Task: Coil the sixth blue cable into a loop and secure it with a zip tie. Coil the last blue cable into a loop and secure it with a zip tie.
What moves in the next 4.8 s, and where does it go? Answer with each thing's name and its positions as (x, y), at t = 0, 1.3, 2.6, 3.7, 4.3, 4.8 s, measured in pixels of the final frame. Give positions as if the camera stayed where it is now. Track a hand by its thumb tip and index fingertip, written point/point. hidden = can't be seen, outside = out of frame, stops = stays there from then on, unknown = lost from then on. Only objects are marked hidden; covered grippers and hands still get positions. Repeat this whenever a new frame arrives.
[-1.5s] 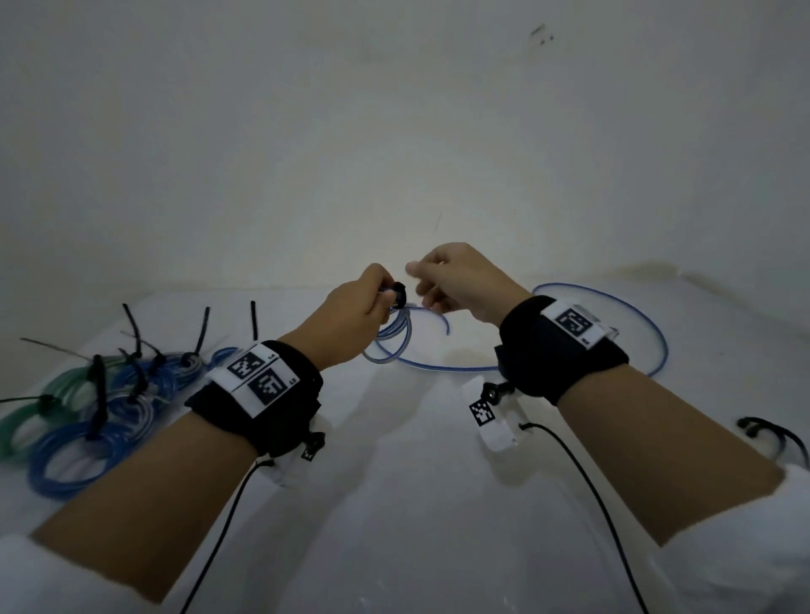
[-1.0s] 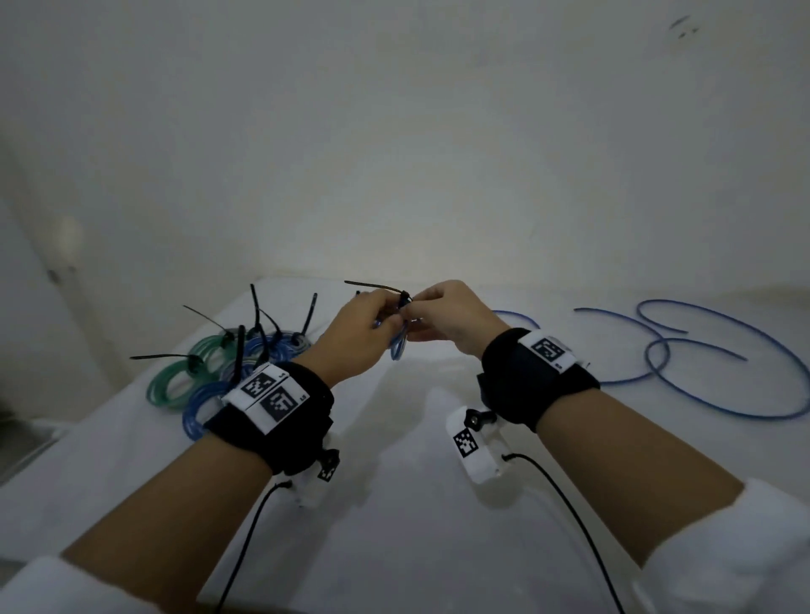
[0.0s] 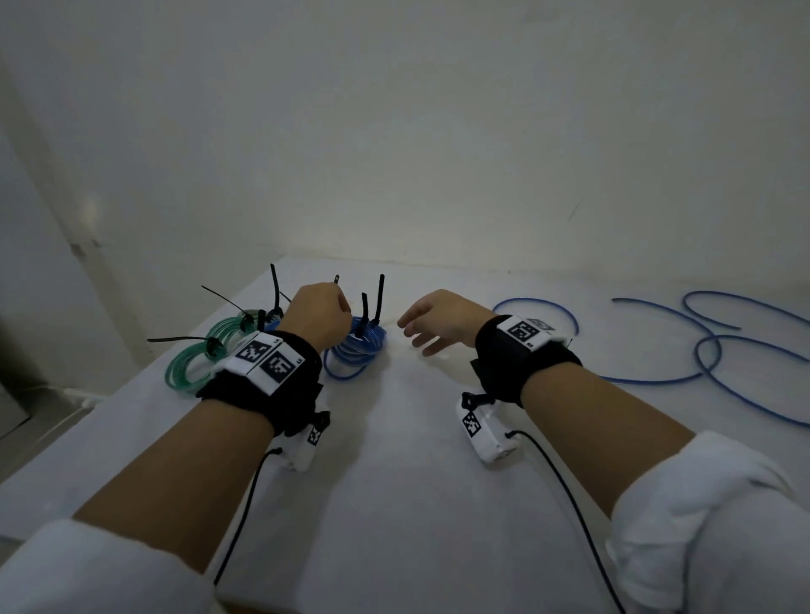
blue cable: (633, 381) (632, 295) (658, 240) (622, 309) (763, 267) (767, 292)
left hand: (342, 307)/(344, 311) (530, 293)/(533, 305) (538, 281)/(551, 285) (542, 256)/(560, 257) (545, 290)/(549, 309) (556, 295)/(561, 321)
right hand: (413, 332)/(402, 331) (611, 306)/(613, 297) (630, 289)/(639, 230) (579, 316)/(560, 302) (585, 295)/(584, 299) (580, 301)/(577, 300)

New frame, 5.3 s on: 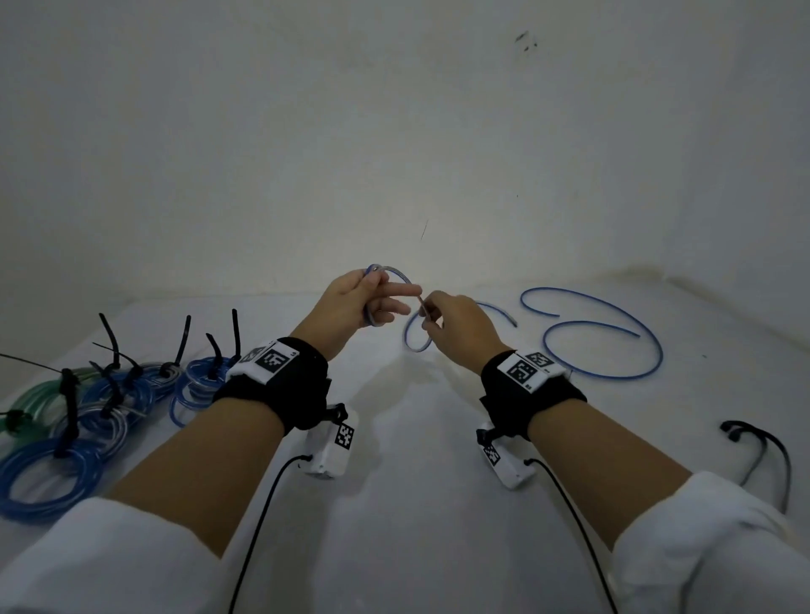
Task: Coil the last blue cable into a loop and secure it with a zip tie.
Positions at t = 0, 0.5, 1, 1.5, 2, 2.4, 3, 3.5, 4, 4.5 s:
blue cable: (405, 294) (396, 298) (400, 319) (437, 282) (406, 317) (399, 300) (403, 315) (388, 283) (388, 292) (402, 310)
left hand: (379, 268)/(391, 282) (359, 265)/(369, 258) (382, 309)/(391, 310) (399, 307)/(396, 327) (399, 311)/(398, 330) (387, 280)/(405, 291) (396, 292)/(407, 305) (380, 272)/(388, 269) (383, 299)/(386, 295) (399, 307)/(404, 318)
right hand: (429, 318)/(423, 314) (433, 331)/(422, 327) (429, 316)/(420, 310) (406, 317)/(411, 309) (428, 312)/(426, 309) (445, 309)/(442, 301) (447, 301)/(439, 301) (415, 322)/(414, 310) (422, 320)/(419, 320) (411, 308)/(407, 302)

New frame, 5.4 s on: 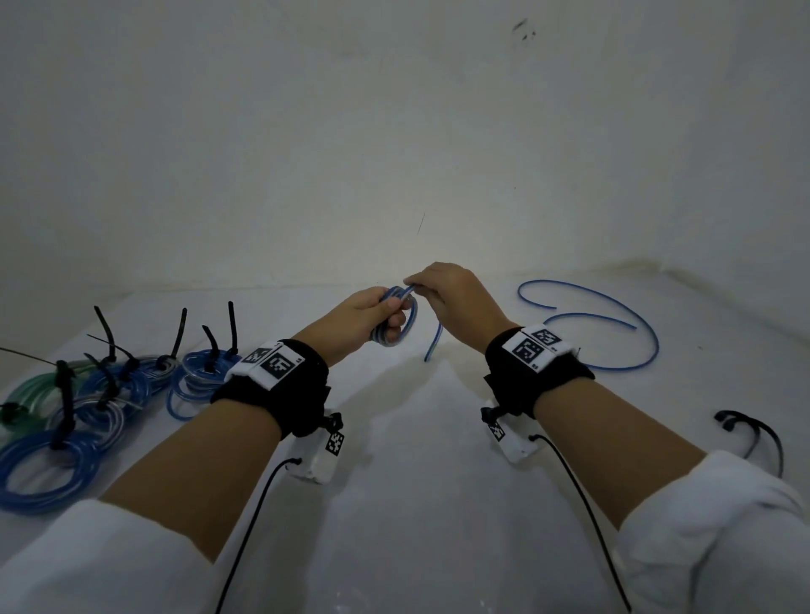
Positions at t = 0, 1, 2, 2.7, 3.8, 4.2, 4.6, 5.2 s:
blue cable: (397, 315) (374, 277) (432, 315) (573, 336) (614, 341) (505, 308) (431, 294) (435, 298)
black zip tie: (753, 429) (753, 429) (753, 429) hidden (706, 360) (553, 290) (454, 270) (457, 256)
left hand: (399, 296)/(411, 308) (356, 258)/(378, 257) (423, 286)/(429, 297) (562, 306)/(576, 326) (606, 311)/(596, 328) (498, 280)/(488, 284) (427, 270)/(422, 274) (431, 269)/(428, 272)
right hand: (420, 287)/(410, 283) (413, 304)/(409, 306) (435, 290)/(429, 285) (581, 310)/(577, 306) (712, 375)/(716, 375) (530, 318)/(531, 311) (442, 297)/(448, 293) (452, 262)/(444, 276)

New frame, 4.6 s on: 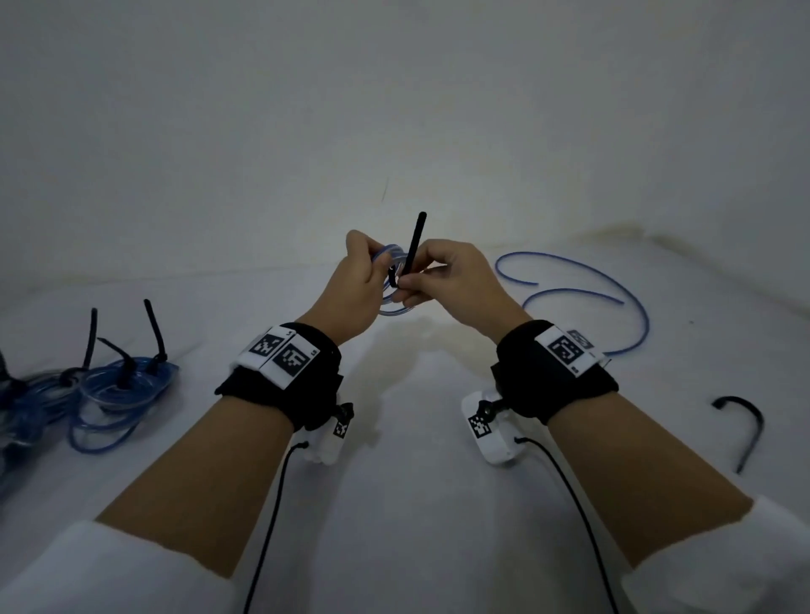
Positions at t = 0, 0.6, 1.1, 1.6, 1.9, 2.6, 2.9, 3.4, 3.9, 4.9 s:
blue cable: (391, 279) (397, 282) (396, 279) (386, 283) (390, 286) (401, 295) (396, 294) (387, 305) (360, 341) (113, 389)
black zip tie: (413, 251) (416, 233) (422, 242) (405, 265) (406, 265) (416, 264) (407, 257) (403, 256) (371, 270) (89, 301)
left hand: (385, 249)/(379, 254) (390, 247)/(386, 252) (388, 245)/(387, 239) (377, 247)/(380, 235) (381, 249)/(383, 243) (399, 258)/(404, 255) (391, 255)/(402, 251) (379, 265)/(393, 259) (350, 288)/(362, 289) (86, 339)/(130, 315)
right hand: (404, 282)/(410, 278) (414, 238)/(405, 256) (422, 232)/(419, 245) (408, 257)/(406, 263) (408, 255)/(406, 261) (414, 243)/(405, 237) (409, 239)/(414, 239) (405, 228)/(414, 227) (379, 234)/(383, 232) (113, 348)/(131, 348)

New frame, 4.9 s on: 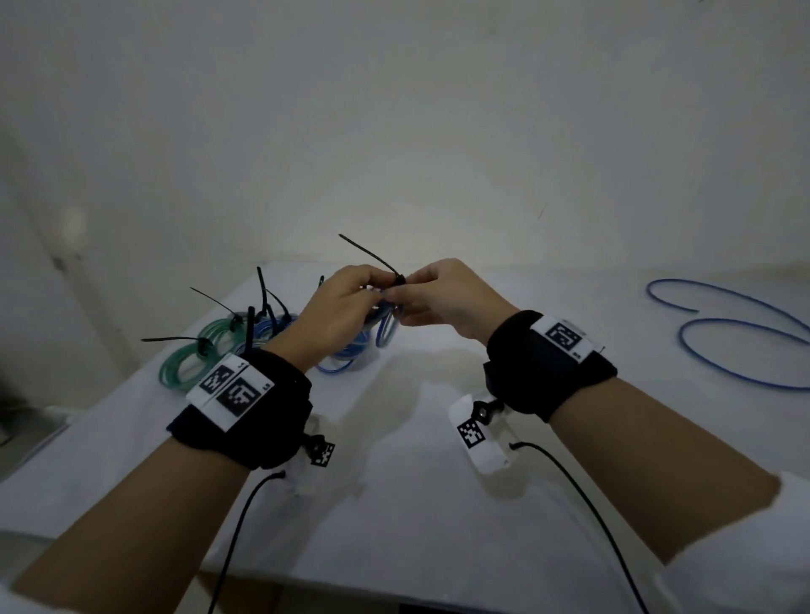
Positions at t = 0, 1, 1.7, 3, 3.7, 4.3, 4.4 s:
blue cable: (386, 323) (323, 381) hidden (328, 376) stops
blue cable: (732, 332) (732, 332) (732, 332) (615, 296) (603, 243) (555, 287) (547, 299)
black zip tie: (382, 263) (329, 337) hidden (379, 336) stops
left hand: (372, 288)/(394, 278) (316, 342)/(306, 352) (506, 265)/(500, 269) (561, 293)/(568, 298) (528, 285)/(537, 300) (528, 261)/(552, 253) (536, 255)/(554, 254)
right hand: (385, 297)/(390, 301) (344, 353)/(337, 352) (549, 331)/(548, 332) (598, 294)/(587, 283) (666, 259)/(652, 255) (590, 309)/(588, 308) (578, 312)/(569, 309)

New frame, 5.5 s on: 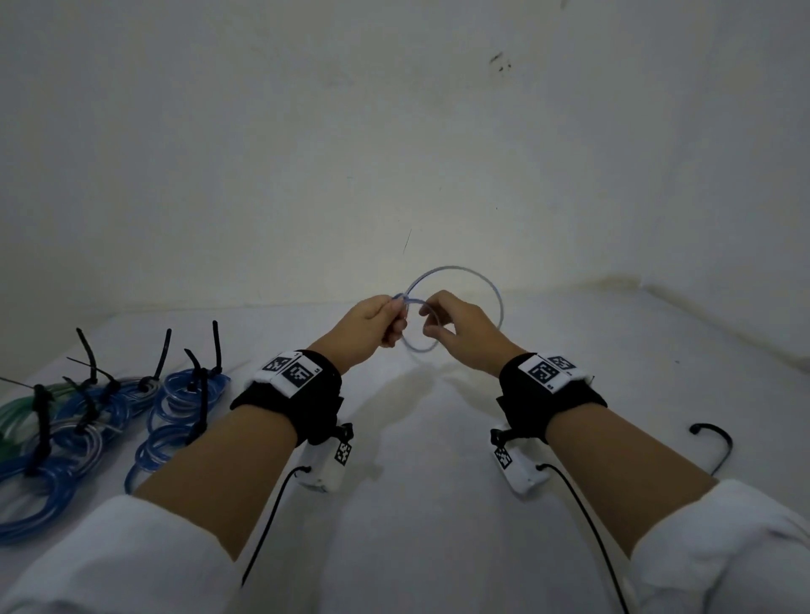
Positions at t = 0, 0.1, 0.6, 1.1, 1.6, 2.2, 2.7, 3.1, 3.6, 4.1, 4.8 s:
blue cable: (437, 301) (412, 319) (400, 311) (400, 319) (408, 325) (422, 312) (412, 312) (397, 307) (398, 295) (405, 324) (401, 325)
left hand: (398, 300)/(403, 318) (389, 291)/(400, 303) (383, 273)/(395, 271) (390, 303)/(396, 299) (399, 322)/(401, 336) (401, 330)/(399, 343) (397, 308)/(402, 330) (375, 284)/(389, 296) (392, 272)/(407, 274) (397, 308)/(393, 322) (391, 319)/(393, 333)

